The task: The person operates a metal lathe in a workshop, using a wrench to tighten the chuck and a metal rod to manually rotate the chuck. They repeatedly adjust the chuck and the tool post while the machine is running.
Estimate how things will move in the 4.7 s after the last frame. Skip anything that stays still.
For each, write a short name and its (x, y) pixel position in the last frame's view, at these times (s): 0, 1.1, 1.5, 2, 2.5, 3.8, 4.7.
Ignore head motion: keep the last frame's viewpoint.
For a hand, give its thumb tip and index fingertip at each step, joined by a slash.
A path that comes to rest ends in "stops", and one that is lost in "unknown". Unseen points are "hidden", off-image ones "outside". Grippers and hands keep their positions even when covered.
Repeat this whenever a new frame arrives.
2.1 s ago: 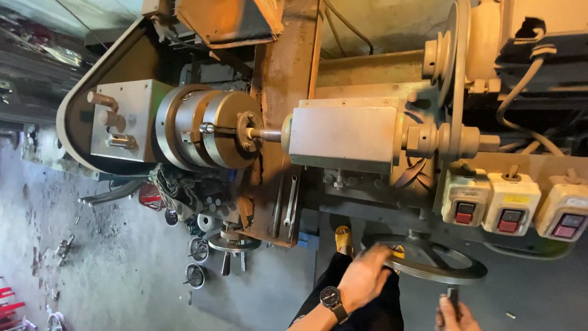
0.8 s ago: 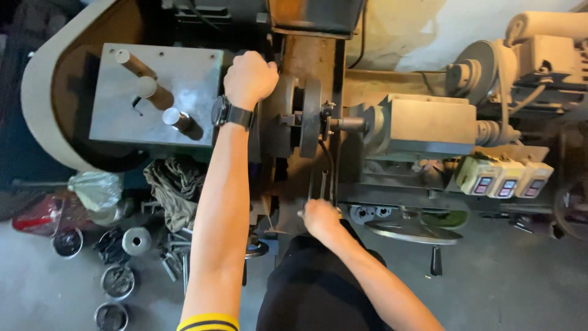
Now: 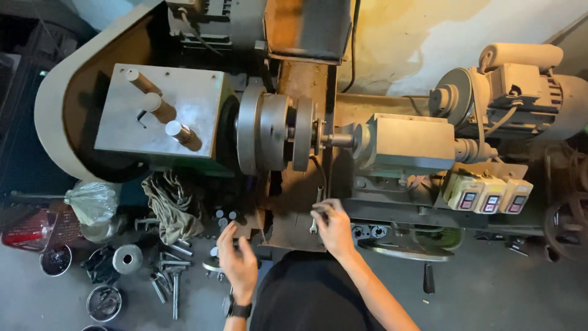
round steel lathe chuck: (274, 131) (268, 148) (268, 147) (269, 136) stops
metal rod: (322, 215) (324, 83) (306, 89) (355, 80) (356, 89) (361, 85) (343, 214)
left hand: (245, 235)/(237, 224) (252, 102)/(236, 93) (255, 98)/(241, 109) (251, 103)/(236, 97) (253, 142)/(234, 126) (249, 168)/(226, 152) (182, 252)/(175, 258)
right hand: (314, 212)/(316, 206) (318, 80)/(319, 88) (298, 87)/(306, 98) (350, 81)/(345, 83) (348, 90)/(346, 92) (354, 80)/(352, 88) (337, 212)/(329, 215)

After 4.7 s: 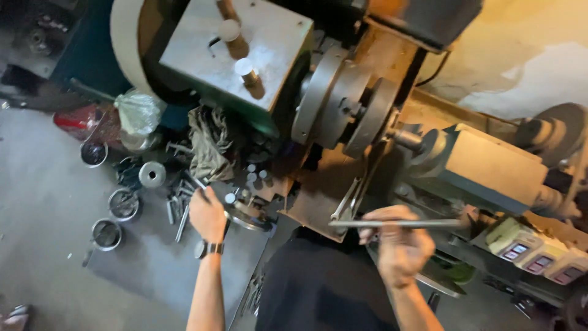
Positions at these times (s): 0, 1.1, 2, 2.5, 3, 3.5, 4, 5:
round steel lathe chuck: (342, 104) (342, 104) (348, 116) (334, 119) (339, 114) (351, 109) (343, 115) (352, 106)
metal rod: (397, 223) (477, 119) (475, 124) (443, 82) (408, 72) (475, 99) (468, 102) (479, 98)
small chrome handwheel: (244, 218) (389, 287) stops
left hand: (212, 189)/(204, 191) (302, 158)/(292, 140) (315, 152)/(297, 135) (344, 70)/(326, 69) (351, 65)/(329, 65) (325, 116)/(312, 91) (349, 64)/(334, 47) (327, 108)/(312, 79)
right hand: (390, 219)/(379, 217) (469, 111)/(462, 113) (468, 116)/(461, 118) (439, 75)/(431, 80) (404, 65)/(403, 79) (466, 97)/(465, 97) (458, 98)/(457, 102) (470, 93)/(466, 98)

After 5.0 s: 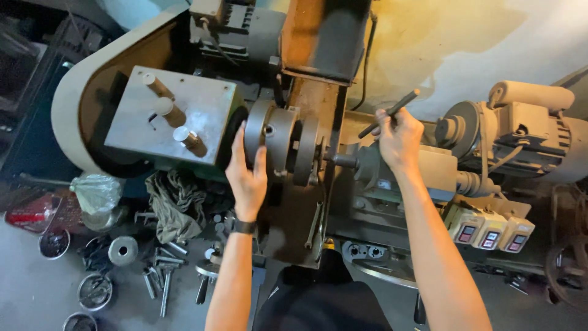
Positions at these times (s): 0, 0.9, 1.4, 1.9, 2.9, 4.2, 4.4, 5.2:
round steel lathe chuck: (280, 142) (263, 147) (263, 147) (297, 131) (284, 132) (282, 127) stops
metal rod: (390, 112) (263, 273) (336, 232) (402, 98) (390, 108) (408, 140) (342, 213) (407, 150)
small chrome handwheel: (211, 271) (222, 265) (226, 256) (210, 262) (210, 262) (210, 262) (225, 250) (222, 256)
left hand: (262, 147)/(242, 125) (214, 264)/(200, 265) (216, 254)/(202, 260) (290, 95)/(284, 92) (266, 180)/(242, 164) (251, 207)/(237, 194) (206, 255)/(198, 250) (213, 244)/(195, 255)
right hand: (381, 110)/(381, 114) (255, 280)/(250, 277) (326, 227)/(318, 225) (404, 97)/(406, 100) (385, 102)/(379, 107) (414, 136)/(407, 133) (336, 210)/(326, 209) (398, 145)/(393, 142)

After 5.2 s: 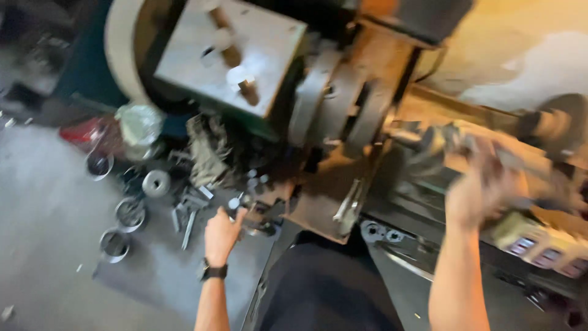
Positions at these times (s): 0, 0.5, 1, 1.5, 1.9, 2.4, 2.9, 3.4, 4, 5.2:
round steel lathe chuck: (338, 104) (337, 110) (327, 115) (341, 112) (336, 115) (337, 112) (337, 120) (339, 117) (342, 112) (341, 109)
metal rod: (492, 154) (463, 108) (461, 112) (466, 111) (463, 112) (470, 113) (425, 75) (400, 71) (464, 105) (466, 106)
small chrome handwheel: (252, 223) (348, 284) (348, 284) (348, 284) (348, 284) (348, 284) (348, 284) (348, 284) (348, 284) hidden
left hand: (245, 211)/(227, 217) (339, 59)/(320, 58) (302, 166)/(285, 149) (323, 97)/(308, 79) (298, 163)/(284, 147) (310, 129)/(292, 108) (338, 66)/(317, 72) (341, 67)/(315, 74) (310, 137)/(293, 114) (340, 72)/(319, 50)
right hand: (481, 146)/(474, 141) (457, 103)/(456, 103) (454, 104)/(451, 106) (456, 105)/(454, 107) (457, 105)/(452, 107) (464, 106)/(455, 107) (430, 62)/(423, 74) (393, 65)/(391, 79) (455, 101)/(453, 103) (459, 101)/(454, 104)

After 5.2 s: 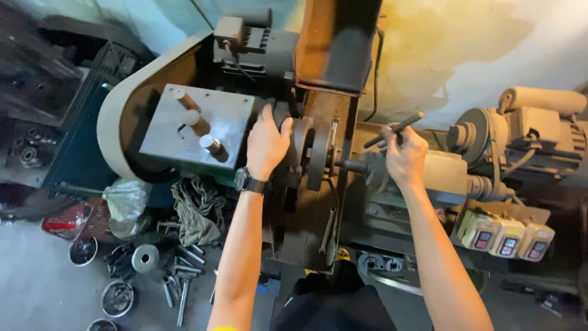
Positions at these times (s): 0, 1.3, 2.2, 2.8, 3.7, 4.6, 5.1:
round steel lathe chuck: (296, 149) (275, 155) (288, 154) (288, 155) (287, 157) (275, 157) (296, 167)
metal rod: (393, 130) (336, 237) (390, 140) (388, 141) (398, 144) (300, 259) (397, 140)
small chrome handwheel: hidden (231, 276) (226, 281) (226, 281) (226, 281) (231, 276) (234, 320)
left hand: (290, 121)/(270, 106) (225, 264)/(205, 276) (270, 171)/(253, 155) (279, 128)/(263, 128) (273, 150)/(255, 134) (226, 267)/(211, 272) (290, 140)/(275, 124)
right hand: (387, 127)/(384, 130) (332, 237)/(317, 243) (382, 137)/(380, 137) (381, 137)/(379, 139) (389, 141)/(387, 141) (293, 261)/(284, 260) (389, 134)/(388, 135)

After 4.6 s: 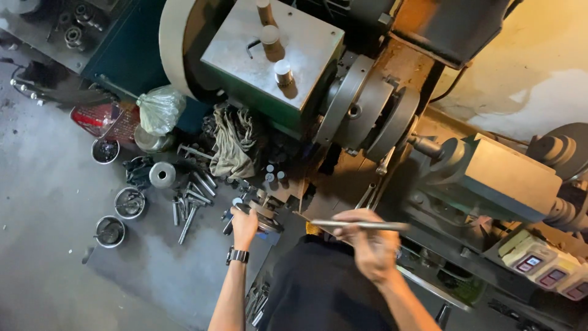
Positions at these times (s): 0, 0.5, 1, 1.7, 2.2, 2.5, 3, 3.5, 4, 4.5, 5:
round steel lathe chuck: (367, 110) (387, 129) (380, 122) (383, 124) (382, 113) (382, 113) (382, 113) (366, 133) (374, 126) (381, 130) (367, 126)
metal rod: (360, 224) (506, 134) (496, 133) (494, 135) (483, 170) (323, 233) (412, 228) (496, 145) stops
small chrome handwheel: (261, 218) (367, 269) (367, 269) (367, 269) (288, 226) (263, 219) (274, 219) (523, 315) stops
left hand: (253, 207)/(236, 207) (391, 97)/(380, 73) (355, 111)/(344, 89) (374, 88)/(356, 75) (271, 222)/(267, 212) (256, 215)/(237, 215) (256, 205)/(230, 207) (379, 79)/(365, 72) (340, 144)/(328, 123) (389, 75)/(373, 55) (333, 164)/(320, 140)
right hand: (350, 224)/(343, 221) (502, 125)/(496, 125) (492, 126)/(483, 128) (490, 127)/(482, 129) (503, 172)/(489, 166) (318, 235)/(316, 227) (398, 224)/(391, 214) (489, 139)/(487, 140) (492, 137)/(487, 138) (490, 139)/(483, 140) (488, 141)/(482, 140)

